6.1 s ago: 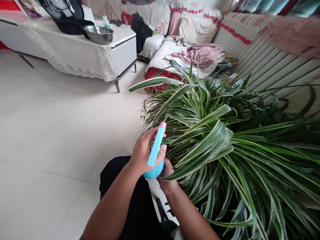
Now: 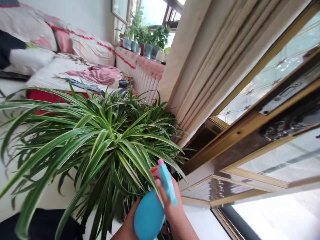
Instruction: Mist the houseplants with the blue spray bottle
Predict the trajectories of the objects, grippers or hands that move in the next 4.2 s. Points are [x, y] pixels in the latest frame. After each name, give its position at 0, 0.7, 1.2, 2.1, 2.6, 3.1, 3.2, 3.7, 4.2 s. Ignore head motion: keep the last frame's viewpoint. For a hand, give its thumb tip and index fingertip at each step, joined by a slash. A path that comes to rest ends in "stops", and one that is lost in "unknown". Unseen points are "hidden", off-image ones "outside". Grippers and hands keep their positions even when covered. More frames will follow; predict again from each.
blue spray bottle: [154, 207] [147, 196] [137, 198] [122, 182] [132, 195] [150, 188] [151, 188] [150, 197] [153, 199]
right hand: [155, 178]/[152, 170] [147, 167]/[146, 167] [134, 183]/[136, 158] [122, 153]/[123, 152] [127, 185]/[133, 155] [153, 171]/[156, 165] [153, 173]/[158, 158] [153, 175]/[157, 171] [159, 185]/[159, 163]

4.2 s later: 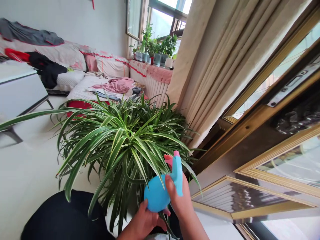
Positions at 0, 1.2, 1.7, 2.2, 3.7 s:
blue spray bottle: [162, 189] [150, 194] [138, 198] [133, 185] [142, 177]
right hand: [166, 174]/[167, 157] [147, 186]/[141, 183] [134, 192]/[117, 175] [116, 177]/[111, 178] [134, 155]/[130, 153]

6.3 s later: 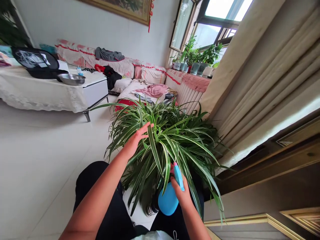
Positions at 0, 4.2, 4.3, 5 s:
blue spray bottle: [170, 194] [179, 187] [177, 187] [163, 174]
left hand: [138, 129]/[150, 122] [163, 182]/[181, 197] [162, 182]/[181, 195] [157, 175]/[165, 178]
right hand: [171, 178]/[171, 167] [186, 162]/[190, 157] [183, 163]/[188, 154] [162, 154]/[162, 146]

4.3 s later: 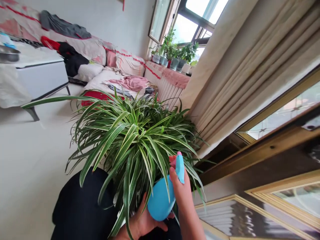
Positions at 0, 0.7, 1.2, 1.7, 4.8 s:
blue spray bottle: [165, 193] [150, 182] [150, 186] [139, 181] [135, 234]
left hand: [148, 189]/[168, 199] [142, 182]/[151, 184] [140, 187]/[150, 186] [132, 181]/[141, 179] [143, 206]/[142, 195]
right hand: [172, 167]/[175, 155] [148, 160]/[147, 150] [148, 166]/[145, 158] [134, 161]/[133, 158] [134, 210]/[107, 239]

